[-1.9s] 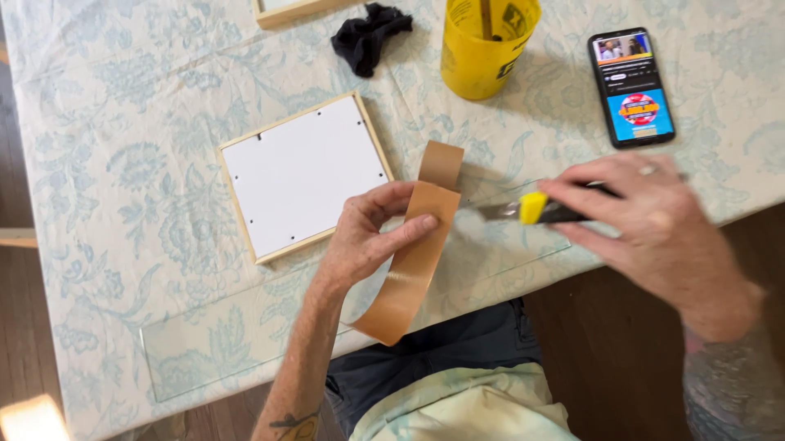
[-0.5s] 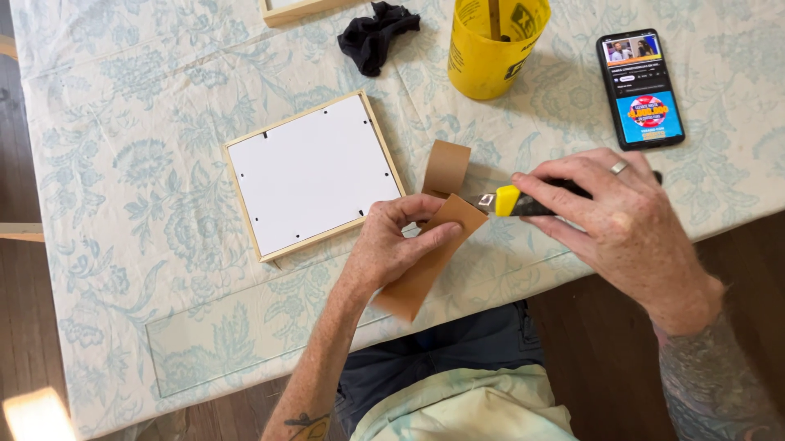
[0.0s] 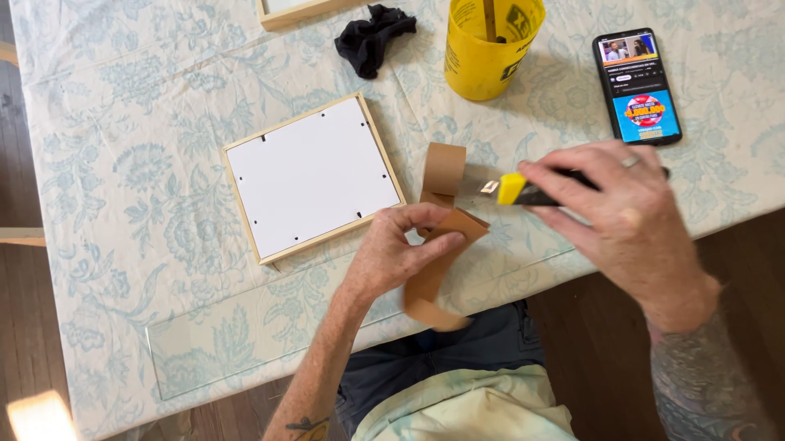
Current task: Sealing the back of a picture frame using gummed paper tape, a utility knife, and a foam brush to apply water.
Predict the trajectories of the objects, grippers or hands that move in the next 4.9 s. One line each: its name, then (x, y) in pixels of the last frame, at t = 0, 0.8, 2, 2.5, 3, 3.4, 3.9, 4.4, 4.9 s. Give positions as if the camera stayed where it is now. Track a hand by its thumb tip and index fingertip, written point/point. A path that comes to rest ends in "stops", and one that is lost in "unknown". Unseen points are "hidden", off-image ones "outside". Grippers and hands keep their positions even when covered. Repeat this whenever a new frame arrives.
cut strip of brown paper tape: (432, 267) (375, 171) (340, 287) (379, 272) (428, 305) (400, 248) (449, 282) (427, 297) (360, 281)
roll of brown paper tape: (444, 169) (444, 169) (399, 123) stops
black and yellow utility knife: (558, 187) (616, 184) stops
left hand: (458, 234)/(461, 219) (343, 121)/(373, 97) (301, 226)/(338, 219) (327, 230)/(342, 186) (370, 243)/(376, 230) (298, 230)/(304, 223) (406, 400)/(413, 354) (339, 251)/(343, 247) (251, 309)/(263, 309)
right hand: (536, 211)/(528, 165) (531, 186)/(529, 140) (401, 113)/(414, 98) (362, 255)/(355, 222) (392, 268)/(396, 243) (476, 281)/(485, 257) (428, 225)/(428, 204) (422, 293)/(420, 264) (401, 273)/(385, 253)

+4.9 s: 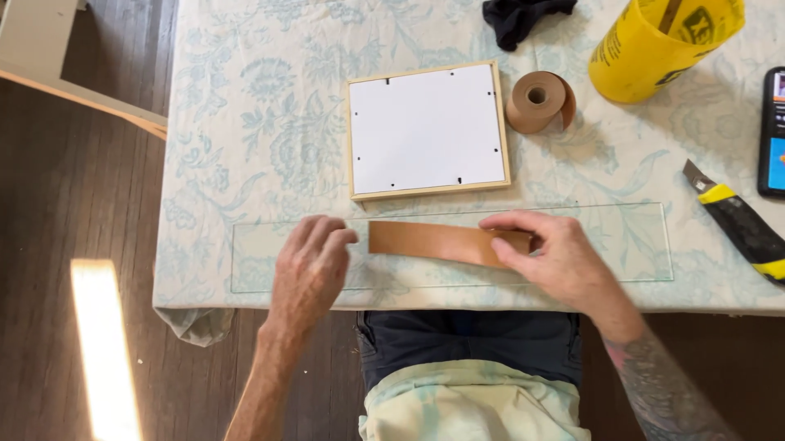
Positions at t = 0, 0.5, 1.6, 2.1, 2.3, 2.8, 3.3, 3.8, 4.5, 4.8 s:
cut strip of brown paper tape: (451, 243) (448, 235) (448, 235) (448, 235) (448, 235) (443, 249) (427, 246) (434, 255) stops
black foam brush with wooden handle: (670, 16) (670, 16) (704, 29) outside (715, 55) (582, 199) (472, 230) (459, 245) (450, 247) (442, 249)
yellow plastic cup: (660, 42) (660, 42) (690, 49) (692, 39) (679, 35) (634, 73) stops
left hand: (340, 236)/(353, 239) (621, 134)/(569, 7) (663, 107)/(676, 5) (687, 99)/outside (691, 105)/outside (383, 249)/(388, 238) (377, 258)/(383, 237) (377, 266)/(384, 249) stops
right hand: (495, 247)/(484, 224) outside (698, 24)/(735, 19) outside unknown

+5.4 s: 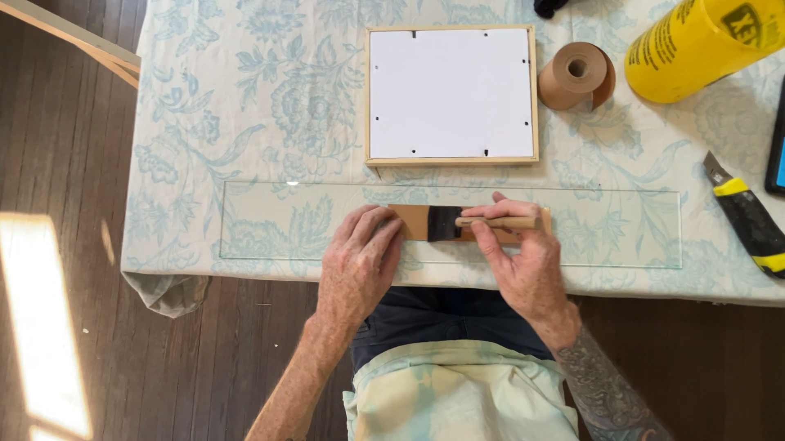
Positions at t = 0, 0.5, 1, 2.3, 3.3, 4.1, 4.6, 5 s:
cut strip of brown paper tape: (466, 224) (467, 224) (464, 224) (462, 223) (462, 226) (467, 227) (464, 232) (450, 236)
black foam brush with wooden handle: (481, 222) (597, 226) (458, 220) (647, 223) (440, 210) (420, 206) (407, 219) (342, 219)
left hand: (399, 228)/(402, 219) (399, 227)/(403, 222) (394, 225)/(397, 222) (393, 226)/(400, 220) (555, 292)/(519, 250) (538, 284)/(499, 228) (535, 280)/(499, 235) (534, 278)/(497, 280)
right hand: (473, 221)/(488, 214) (591, 223)/(608, 220) (447, 224)/(459, 208) (637, 216)/(658, 214) (432, 218)/(440, 204) (419, 217)/(430, 201) (401, 224)/(417, 210) (339, 227)/(352, 210)

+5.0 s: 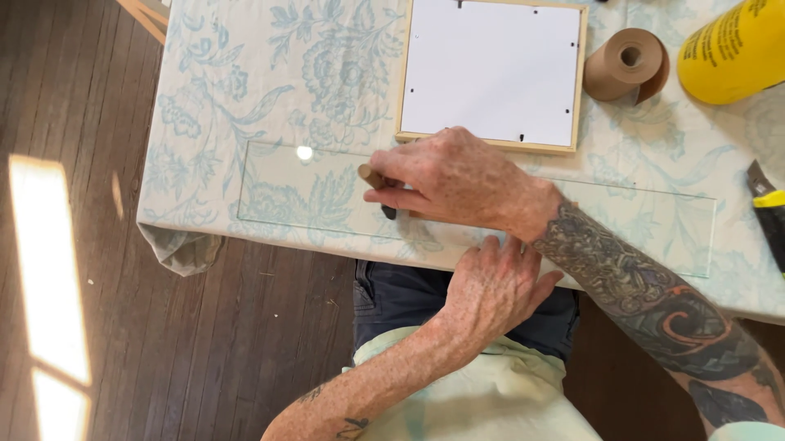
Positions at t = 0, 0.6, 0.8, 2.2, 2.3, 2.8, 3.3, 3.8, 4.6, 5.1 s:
cut strip of brown paper tape: (472, 223) (513, 211) (533, 213) (503, 157) (504, 148) (508, 131) (492, 127) stops
black foam brush with wooden handle: (379, 189) (723, 49) outside outside outside outside hidden hidden hidden hidden
left hand: (558, 273)/(519, 271) (530, 230)/(551, 213) (531, 227)/(560, 212) (440, 197)/(405, 133) (430, 196)/(406, 138) (417, 130)/(415, 83) (421, 120)/(426, 75) stops

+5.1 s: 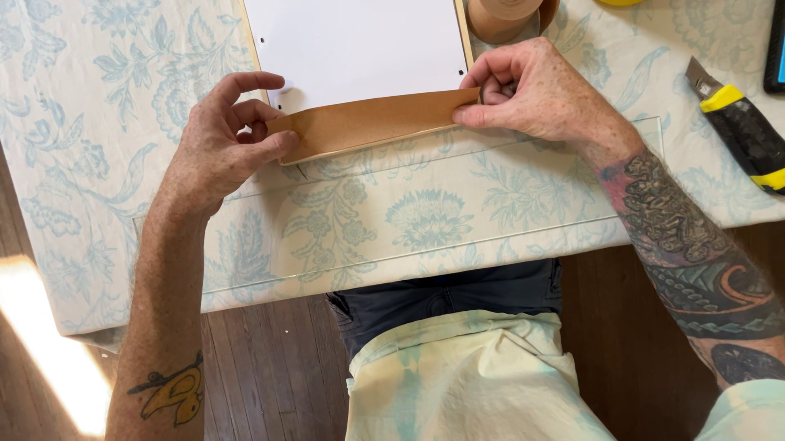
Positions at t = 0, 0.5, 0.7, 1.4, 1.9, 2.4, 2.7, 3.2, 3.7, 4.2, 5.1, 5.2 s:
left hand: (288, 140)/(283, 88) (289, 142)/(285, 88) (289, 142)/(286, 88) (290, 141)/(285, 88) (292, 141)/(287, 89) (287, 145)/(279, 92) (286, 147)/(277, 93) (293, 152)/(277, 92) (292, 162)/(272, 145) (253, 169)/(275, 163) (266, 159)/(276, 163) (262, 160)/(277, 162)
right hand: (454, 119)/(462, 106) (491, 122)/(507, 88) (487, 123)/(494, 111) (489, 123)/(503, 117) (485, 126)/(493, 122) (473, 132)/(487, 130) (464, 125)/(482, 127) (464, 123)/(481, 129) (465, 123)/(483, 132) stops

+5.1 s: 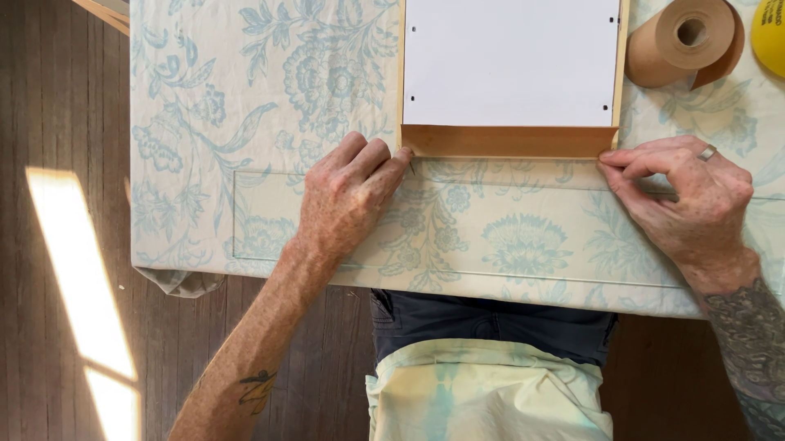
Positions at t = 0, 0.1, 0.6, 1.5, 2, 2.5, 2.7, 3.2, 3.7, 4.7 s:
left hand: (392, 147)/(401, 154) (388, 147)/(403, 152) (397, 141)/(392, 119) (404, 127)/(407, 128) (404, 127)/(407, 130) (401, 128)/(405, 130) (401, 129)/(406, 129) (408, 141)/(406, 128) (410, 144)/(404, 126) (464, 198)/(449, 159)
right hand: (600, 156)/(626, 173) (601, 157)/(627, 174) (603, 157)/(626, 177) (605, 156)/(625, 176) (604, 156)/(626, 175) (604, 155)/(625, 175) (603, 156)/(625, 175) (605, 155)/(625, 176) (605, 156)/(625, 175) (476, 209)/(471, 174)

